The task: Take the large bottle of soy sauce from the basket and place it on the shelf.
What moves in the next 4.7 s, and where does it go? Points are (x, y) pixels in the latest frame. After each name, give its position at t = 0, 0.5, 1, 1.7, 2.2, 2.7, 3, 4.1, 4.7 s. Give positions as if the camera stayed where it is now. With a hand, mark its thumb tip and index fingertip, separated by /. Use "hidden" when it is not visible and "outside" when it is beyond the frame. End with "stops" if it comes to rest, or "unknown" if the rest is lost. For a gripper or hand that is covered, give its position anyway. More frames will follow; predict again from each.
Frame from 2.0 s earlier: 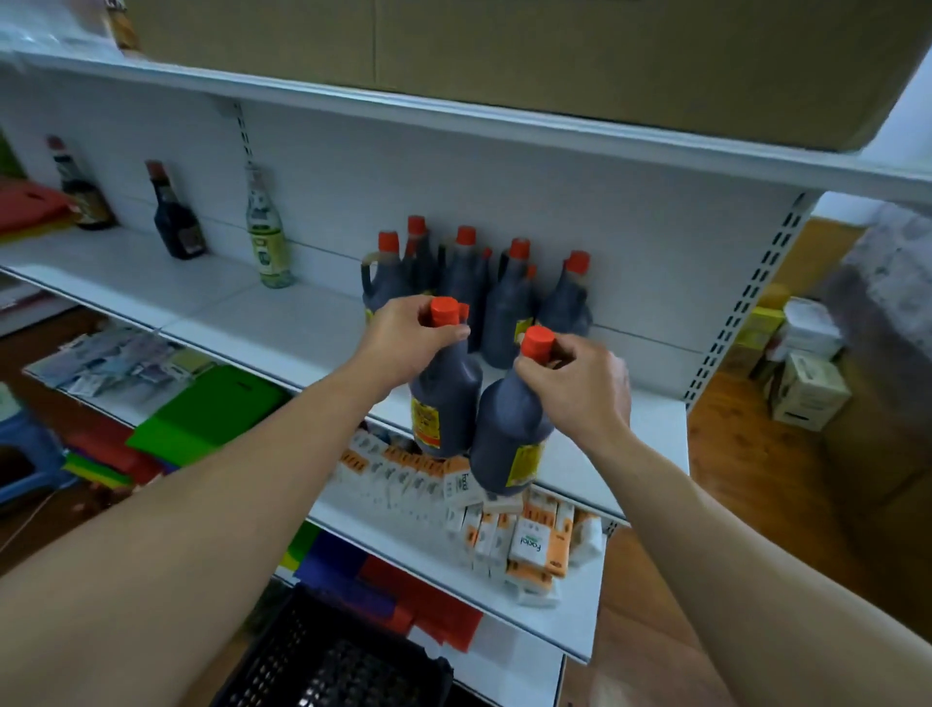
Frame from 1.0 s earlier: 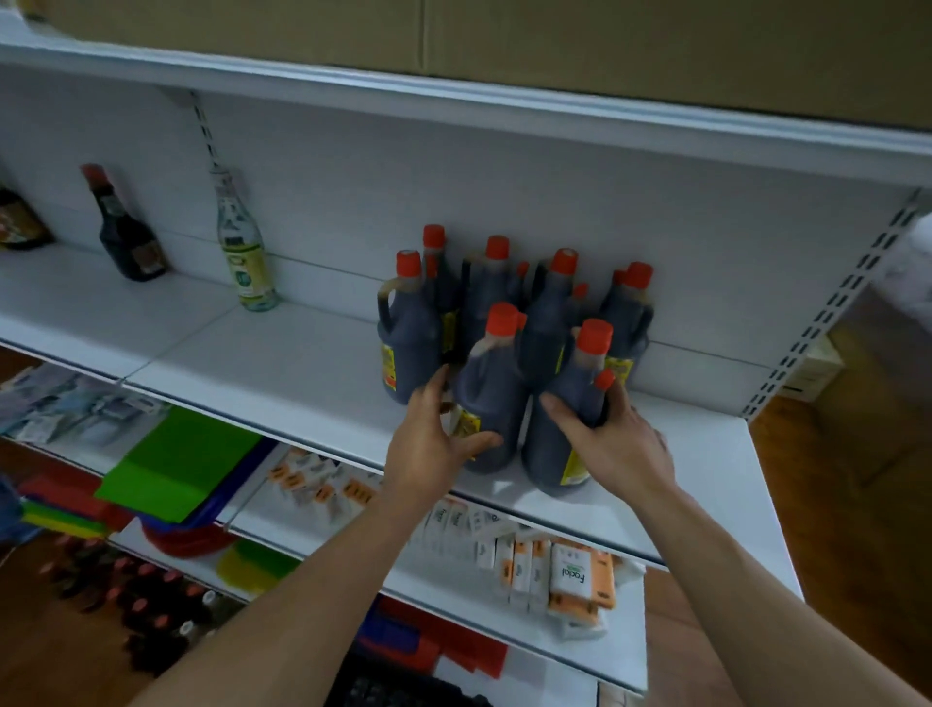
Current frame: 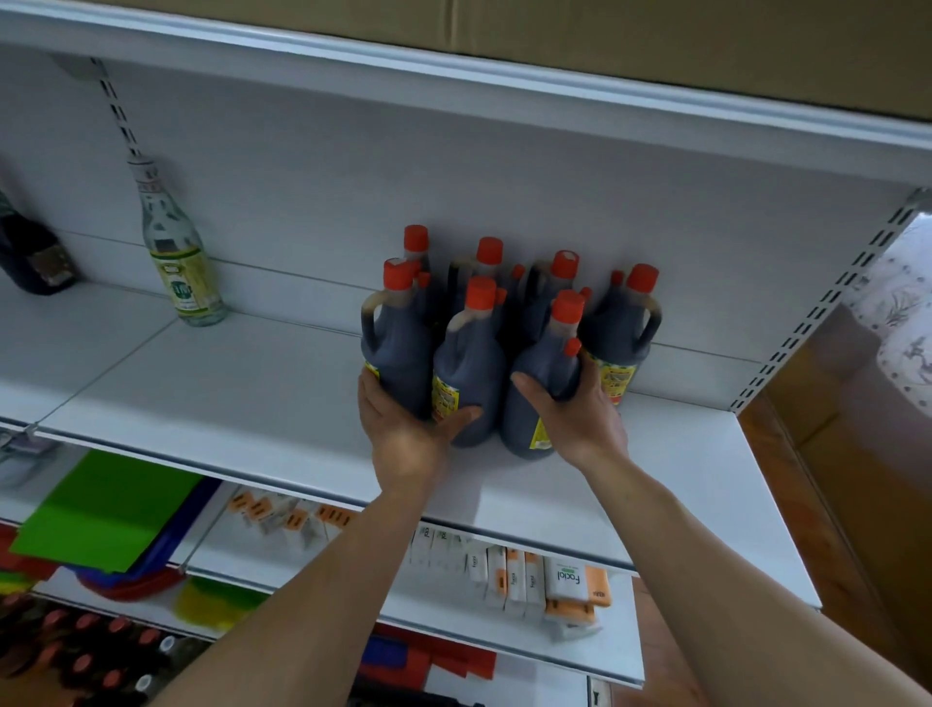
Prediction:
left hand: (484, 405)/(385, 369) (479, 410)/(372, 369) (471, 458)/(454, 447) outside outside outside outside outside outside
right hand: (518, 371)/(578, 349) (515, 368)/(584, 348) (544, 397)/(584, 365) (647, 693)/(632, 659) outside outside/(626, 706) outside outside outside

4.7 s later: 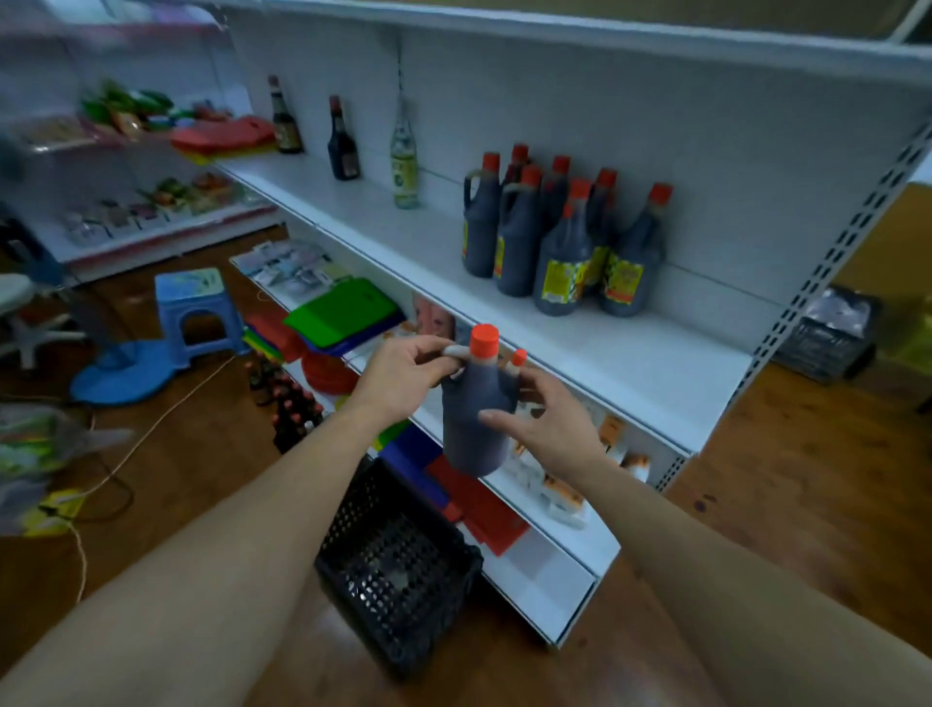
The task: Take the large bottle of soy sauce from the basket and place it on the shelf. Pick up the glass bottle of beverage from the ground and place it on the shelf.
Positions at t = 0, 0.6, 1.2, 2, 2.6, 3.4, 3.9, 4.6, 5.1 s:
large soy sauce jug with red cap: (478, 411) (581, 282) (616, 280) (609, 276) (602, 287) stops
left hand: (455, 366)/(468, 348) (563, 241)/(578, 229) (563, 266)/(553, 254) (554, 266)/(543, 234) (468, 303)/(463, 318) (189, 352)/(194, 359) (218, 350)/(221, 357) (291, 417)/(294, 419) (308, 431)/(318, 427)
right hand: (481, 414)/(503, 376) (571, 288)/(607, 265) (608, 275)/(645, 268) (592, 264)/(641, 261) (505, 279)/(507, 285) (232, 311)/(241, 318) (255, 327)/(268, 332) (302, 418)/(314, 422) (312, 428)/(325, 436)

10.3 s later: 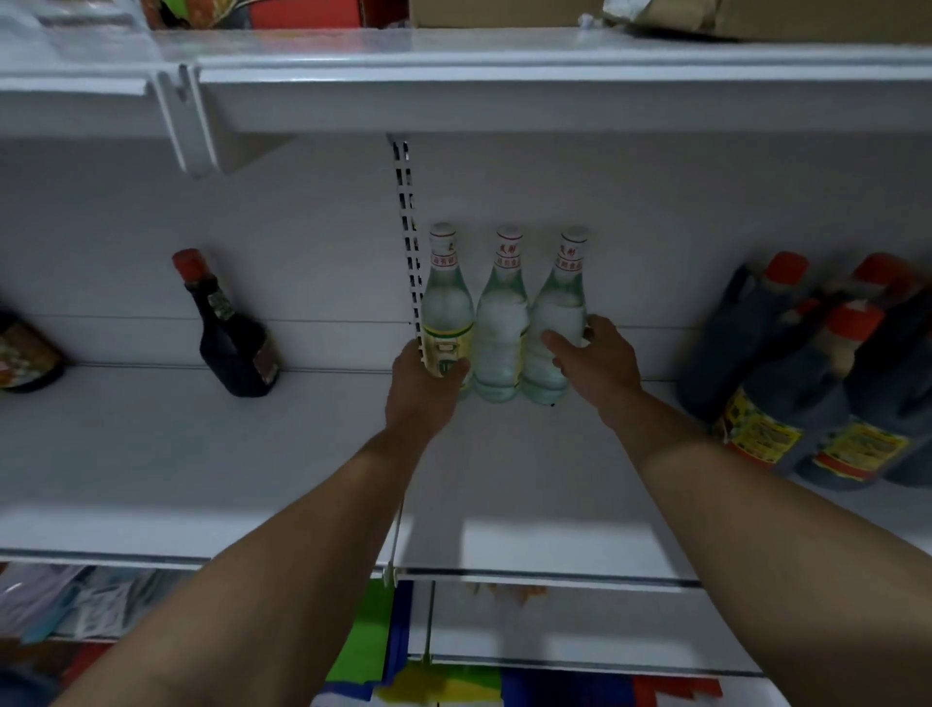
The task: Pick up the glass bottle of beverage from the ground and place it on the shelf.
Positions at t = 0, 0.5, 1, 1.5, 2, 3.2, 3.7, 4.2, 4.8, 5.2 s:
clear glass beverage bottle: hidden hidden hidden outside outside outside outside outside (282, 630) (386, 463)
clear glass beverage bottle: outside outside outside outside outside outside outside outside (367, 701) (473, 498)
left hand: (464, 358)/(427, 346) (443, 442)/(436, 449) (377, 633)/(376, 636) outside outside outside outside outside (307, 518)/(327, 474) (405, 356)/(409, 333)
right hand: (542, 331)/(573, 326) (506, 371)/(517, 377) (414, 508)/(431, 506) (442, 641)/(448, 651) outside outside outside outside (399, 530)/(447, 585) (481, 375)/(519, 398)

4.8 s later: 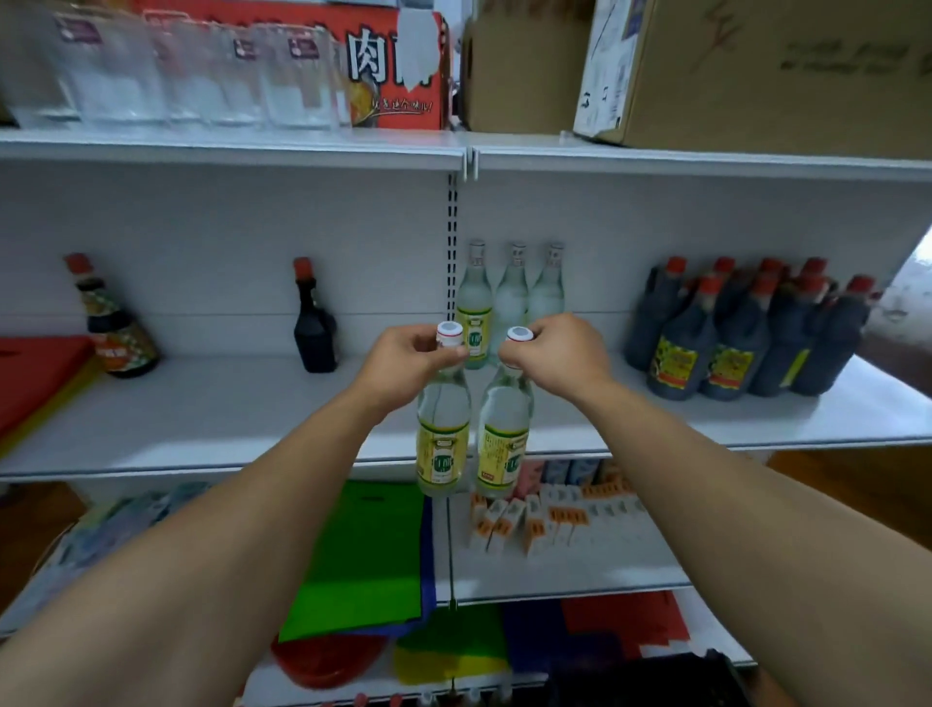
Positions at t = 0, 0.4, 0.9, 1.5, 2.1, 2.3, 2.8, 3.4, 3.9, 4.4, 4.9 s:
clear glass beverage bottle: (444, 418) (471, 355) (479, 349) (479, 350) (498, 346) (493, 347) (473, 353) (459, 344) (467, 345) stops
clear glass beverage bottle: (505, 420) (523, 364) (524, 354) (518, 358) (583, 337) (567, 331) (564, 328) (580, 325) stops
left hand: (463, 349)/(465, 335) (492, 286)/(491, 276) (504, 281)/(502, 281) (512, 344)/(496, 311) (528, 338)/(516, 316) (524, 337)/(512, 317) (506, 341)/(496, 320) (482, 336)/(472, 316) (491, 329)/(465, 318) (454, 366)/(453, 375) (459, 479)/(450, 495)
right hand: (510, 349)/(538, 362) (531, 294)/(551, 304) (534, 278)/(564, 288) (514, 337)/(531, 325) (579, 311)/(601, 316) (570, 306)/(586, 306) (570, 312)/(587, 317) (540, 331)/(546, 334) (532, 332)/(538, 336) (507, 333)/(511, 344) (479, 399)/(482, 411)

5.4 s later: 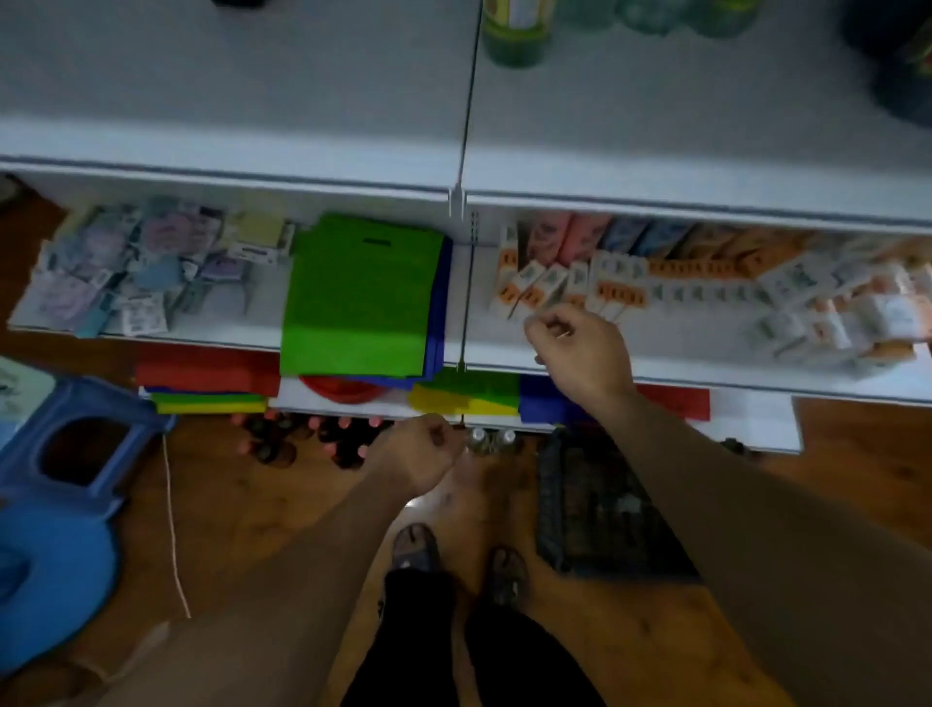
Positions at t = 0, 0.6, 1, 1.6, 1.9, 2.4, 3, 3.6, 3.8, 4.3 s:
clear glass beverage bottle: (478, 440) (478, 440) (478, 440) (480, 447) (478, 447) (471, 433) (430, 380) (483, 84) outside outside
clear glass beverage bottle: (505, 442) (505, 442) (498, 442) (500, 453) (502, 450) (508, 434) (528, 414) (699, 96) outside outside
left hand: (469, 433)/(450, 453) (476, 459)/(465, 466) (486, 445)/(476, 433) (489, 449)/(481, 438) (485, 448)/(480, 433) (487, 416)/(479, 393) (487, 297)/(488, 253) outside outside outside
right hand: (528, 320)/(529, 337) (509, 437)/(514, 439) (501, 442)/(512, 435) (501, 446)/(505, 440) (504, 444)/(507, 433) (509, 410)/(512, 396) (543, 273)/(555, 250) outside outside outside

